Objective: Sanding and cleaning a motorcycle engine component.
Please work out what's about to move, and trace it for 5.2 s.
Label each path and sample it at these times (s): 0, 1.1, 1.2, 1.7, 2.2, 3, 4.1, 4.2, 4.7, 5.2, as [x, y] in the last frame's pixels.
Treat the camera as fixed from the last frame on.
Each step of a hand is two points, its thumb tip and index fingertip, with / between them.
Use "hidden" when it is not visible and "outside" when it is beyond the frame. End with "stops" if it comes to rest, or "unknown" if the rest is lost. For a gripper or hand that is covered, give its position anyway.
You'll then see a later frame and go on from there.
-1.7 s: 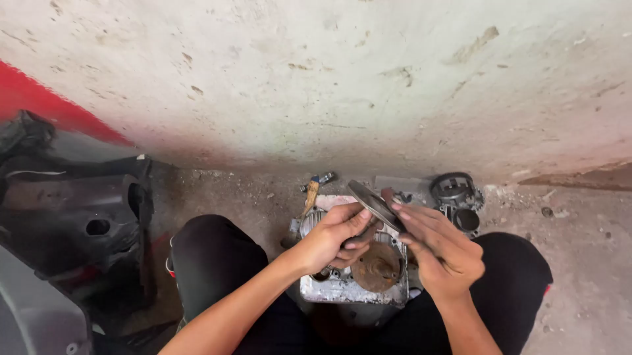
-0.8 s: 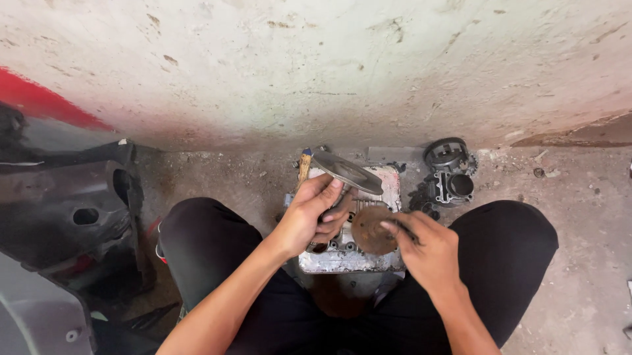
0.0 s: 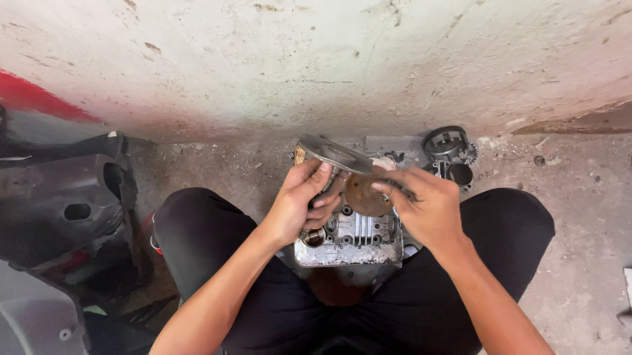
steel crankshaft half with splined shaft: [336, 156] [364, 193] [363, 194] [367, 198] [345, 182] [306, 166] [307, 172] [309, 173] [319, 177] [313, 174]
reddish-brown sandpaper piece: [403, 189] [431, 208] [432, 213] [418, 221] [390, 212] [353, 186] [375, 165] [343, 173] [377, 172] [349, 159]
rusty round metal disc: [369, 193] [358, 214] stops
left hand: [326, 162]/[341, 180] [346, 194]/[364, 219] [345, 193]/[364, 219] [349, 196]/[371, 221] [338, 184]/[345, 203] [299, 174]/[307, 189] [296, 178]/[309, 194] [298, 178]/[307, 195] [308, 183]/[316, 204] [306, 181]/[314, 196]
right hand: [382, 185]/[384, 173] [399, 204]/[397, 186] [398, 207]/[396, 191] [389, 215]/[394, 195] [370, 200]/[375, 183] [343, 172]/[349, 168] [392, 173]/[397, 165] [351, 192]/[357, 176] [404, 223]/[397, 203] [342, 193]/[347, 168]

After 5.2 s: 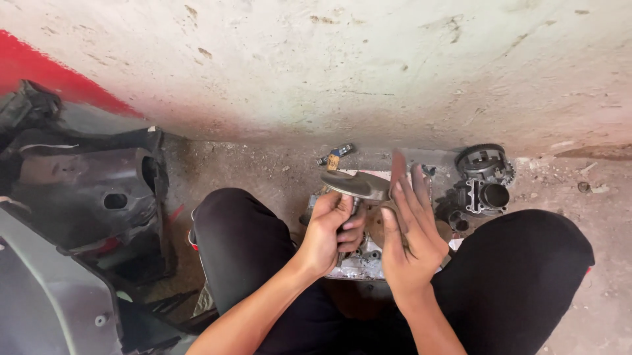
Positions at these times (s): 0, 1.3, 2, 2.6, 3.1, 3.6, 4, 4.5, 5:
steel crankshaft half with splined shaft: [357, 184] [497, 158] [467, 177] [513, 157] [500, 195] [469, 185] [463, 171] [460, 172] [438, 199]
reddish-brown sandpaper piece: [398, 173] [441, 141] [421, 177] [409, 158] [412, 174] [412, 153] [415, 143] [414, 148] [421, 149]
left hand: [349, 191]/[356, 206] [467, 215]/[476, 188] [427, 186]/[429, 176] [406, 164]/[399, 120] [407, 174]/[401, 166] [414, 163]/[419, 154] [411, 160]/[425, 137] [412, 166]/[425, 139] [407, 159]/[434, 144]
right hand: [387, 206]/[397, 182] [468, 169]/[476, 152] [456, 181]/[459, 167] [491, 181]/[492, 171] [464, 201]/[474, 208] [429, 192]/[442, 169] [466, 207]/[435, 176] [439, 202]/[459, 136] [393, 224]/[465, 156]

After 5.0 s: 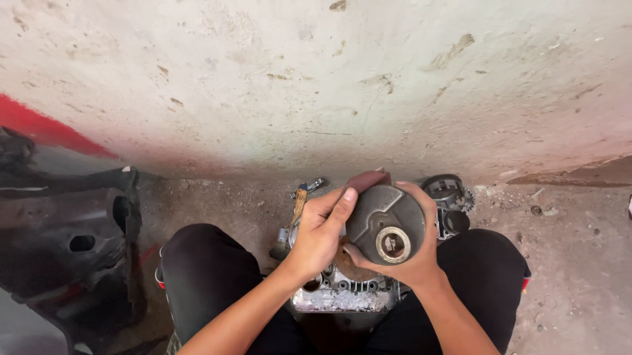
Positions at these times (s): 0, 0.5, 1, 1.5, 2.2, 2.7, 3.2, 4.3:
steel crankshaft half with splined shaft: [385, 225] [408, 223] [390, 234] [423, 223] [414, 213] [410, 209] [421, 201] [407, 218]
left hand: [352, 191]/[378, 177] [357, 193]/[382, 184] [355, 193]/[383, 185] [359, 197]/[386, 181] [355, 200]/[379, 182] stops
right hand: [350, 250]/[404, 187] [359, 245]/[442, 193] [350, 251]/[407, 209] [371, 238]/[456, 199] [366, 219]/[441, 191] [375, 222]/[425, 183] [380, 216]/[442, 176] [369, 235]/[426, 195]

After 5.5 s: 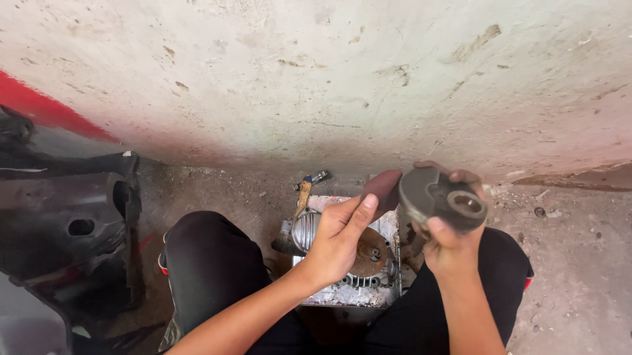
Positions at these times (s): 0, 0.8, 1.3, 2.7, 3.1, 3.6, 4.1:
steel crankshaft half with splined shaft: [441, 200] [437, 199] [418, 214] [424, 208] [417, 214] [415, 215] [402, 228]
reddish-brown sandpaper piece: [383, 188] [380, 188] [374, 183] [374, 183] [372, 185] [370, 187] [365, 184]
left hand: [372, 200]/[393, 179] [373, 205]/[387, 195] [364, 198]/[385, 176] [366, 201]/[387, 189] [363, 198]/[384, 176] [361, 198]/[381, 179] [356, 198]/[376, 188]
right hand: [430, 221]/[454, 177] [389, 207]/[462, 185] [371, 232]/[442, 191] [373, 221]/[450, 193] [388, 243]/[428, 186] [389, 248]/[425, 188] [372, 262]/[412, 192]

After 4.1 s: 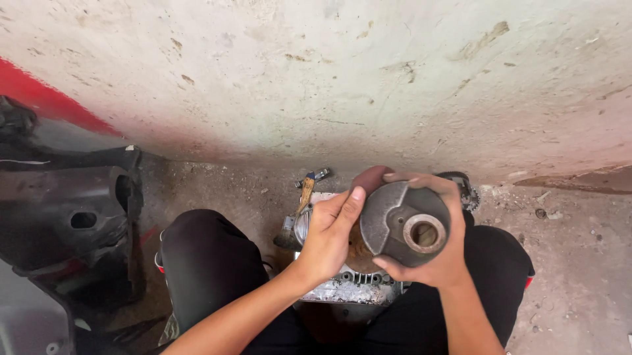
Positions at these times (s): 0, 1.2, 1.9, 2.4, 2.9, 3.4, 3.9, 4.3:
steel crankshaft half with splined shaft: [405, 224] [426, 208] [412, 194] [391, 188] [379, 183] [363, 177] [366, 181] [360, 184]
reddish-brown sandpaper piece: [368, 179] [365, 163] [402, 155] [396, 157] [400, 155] [431, 185] [414, 178] [416, 179]
left hand: [359, 193]/[380, 185] [359, 179]/[364, 167] [357, 182]/[379, 206] [374, 197]/[396, 198] [380, 206]/[384, 190] [362, 200]/[368, 191] [349, 184]/[373, 200] [341, 183]/[370, 208]
right hand: [374, 258]/[415, 188] [462, 212]/[402, 166] [420, 209]/[422, 159] [383, 251]/[424, 167] [385, 221]/[415, 174] [432, 199]/[487, 186] [397, 208]/[404, 201] [414, 198]/[418, 183]

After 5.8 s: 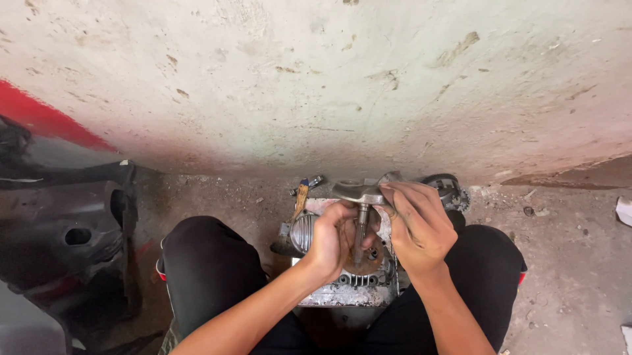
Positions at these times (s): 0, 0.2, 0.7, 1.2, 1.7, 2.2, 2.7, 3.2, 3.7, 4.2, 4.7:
steel crankshaft half with splined shaft: [362, 192] [361, 186] [358, 189] [354, 187] [345, 181] [336, 184] [338, 184] [331, 184] [346, 186] stops
reddish-brown sandpaper piece: [390, 183] [390, 182] [400, 182] [386, 168] [379, 163] [374, 170] [375, 164] [364, 168] [379, 163] [377, 163] [384, 171]
left hand: [351, 204]/[372, 207] [349, 208]/[357, 202] [333, 180]/[368, 198] [320, 182]/[363, 196] [308, 174]/[356, 190] [307, 182]/[357, 186] [304, 178]/[349, 204] [311, 178]/[359, 195] [310, 179]/[356, 203] stops
right hand: [381, 199]/[388, 187] [381, 201]/[391, 189] [411, 187]/[407, 178] [376, 199]/[384, 176] [375, 199]/[380, 175] [363, 214]/[348, 196] [380, 205]/[373, 177] [351, 213]/[339, 191] [369, 206]/[365, 185] [371, 201]/[374, 177] [368, 215]/[369, 190]

